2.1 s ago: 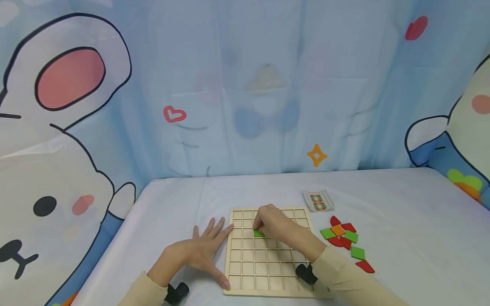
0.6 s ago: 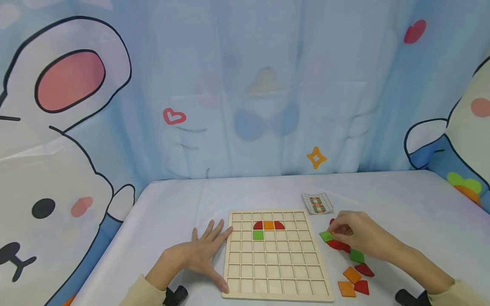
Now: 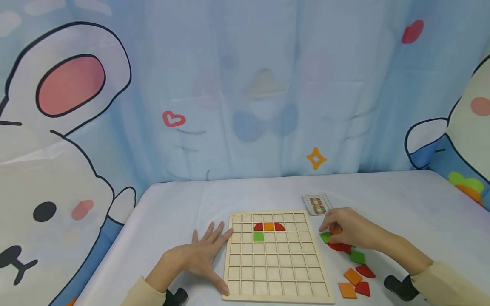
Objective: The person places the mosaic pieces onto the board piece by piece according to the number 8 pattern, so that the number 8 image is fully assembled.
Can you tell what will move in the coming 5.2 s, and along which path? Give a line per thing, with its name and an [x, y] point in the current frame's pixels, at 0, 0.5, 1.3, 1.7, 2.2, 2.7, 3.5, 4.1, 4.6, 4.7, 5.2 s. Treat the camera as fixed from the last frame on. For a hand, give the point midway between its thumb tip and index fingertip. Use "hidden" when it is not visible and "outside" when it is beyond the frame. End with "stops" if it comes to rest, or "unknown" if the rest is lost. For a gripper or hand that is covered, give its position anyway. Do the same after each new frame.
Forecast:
green square tile: [327, 237] [326, 238] [325, 237] [326, 238] [325, 238] [327, 239] [295, 232] [281, 236] stops
right hand: [335, 236] [331, 237] [332, 236] [334, 237] [332, 237] [334, 238] [303, 228] [289, 231] stops

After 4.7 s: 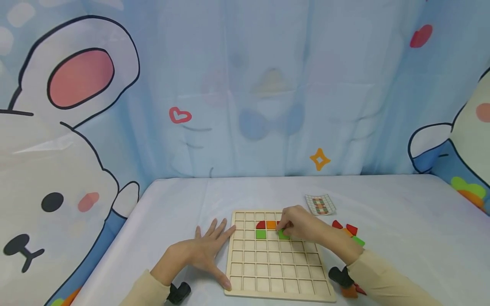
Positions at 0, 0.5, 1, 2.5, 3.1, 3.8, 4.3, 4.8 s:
right hand: [292, 230] [292, 229] [291, 231] [319, 243] [355, 276] [366, 285] [369, 285] [371, 286]

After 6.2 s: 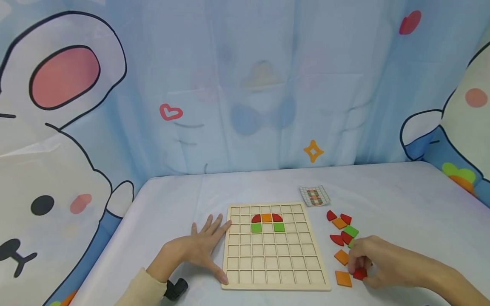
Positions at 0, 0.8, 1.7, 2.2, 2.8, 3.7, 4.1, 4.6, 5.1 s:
red quarter-circle tile: [360, 274] [365, 282] [320, 245] [286, 236] [278, 234] [282, 237] stops
right hand: [363, 275] [369, 280] [327, 248] [295, 234] [287, 229] [290, 235] [290, 236] [288, 234] [301, 240]

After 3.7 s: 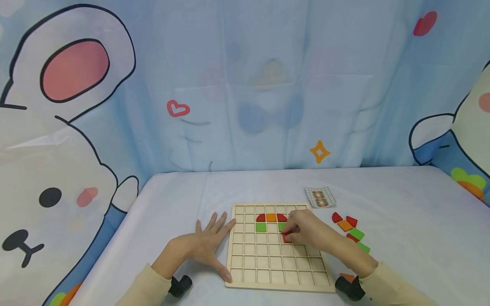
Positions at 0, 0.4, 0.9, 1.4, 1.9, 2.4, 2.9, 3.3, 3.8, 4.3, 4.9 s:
orange square tile: [348, 278] [348, 278] [348, 278] [348, 278] [348, 278] [348, 282] [350, 283] [331, 266] [286, 238] [273, 237] [274, 238]
right hand: [295, 235] [294, 237] [293, 235] [306, 242] [348, 272] [351, 276] [355, 279] [339, 264] [295, 235] [283, 232] [281, 234]

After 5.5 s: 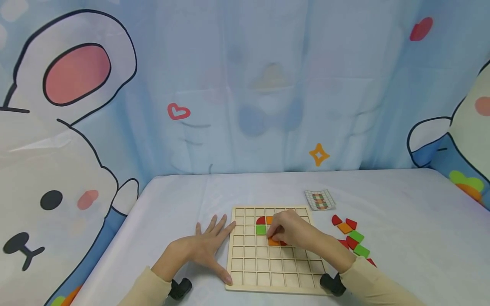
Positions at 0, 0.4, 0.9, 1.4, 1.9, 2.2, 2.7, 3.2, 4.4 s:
red quarter-circle tile: [371, 262] [371, 262] [371, 262] [371, 262] [368, 265] [368, 265] [370, 265] [367, 262] [262, 239]
right hand: [281, 236] [283, 236] [317, 239] [361, 254] [373, 261] [373, 261] [374, 262] [369, 258] [272, 236]

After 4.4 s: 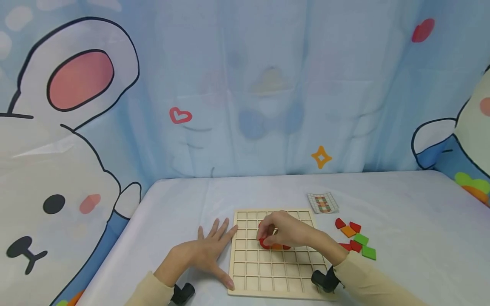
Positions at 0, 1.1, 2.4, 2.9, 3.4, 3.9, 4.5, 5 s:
right hand: [274, 240] [272, 240] [271, 243] [274, 245] [306, 255] [349, 265] [360, 267] [359, 268]

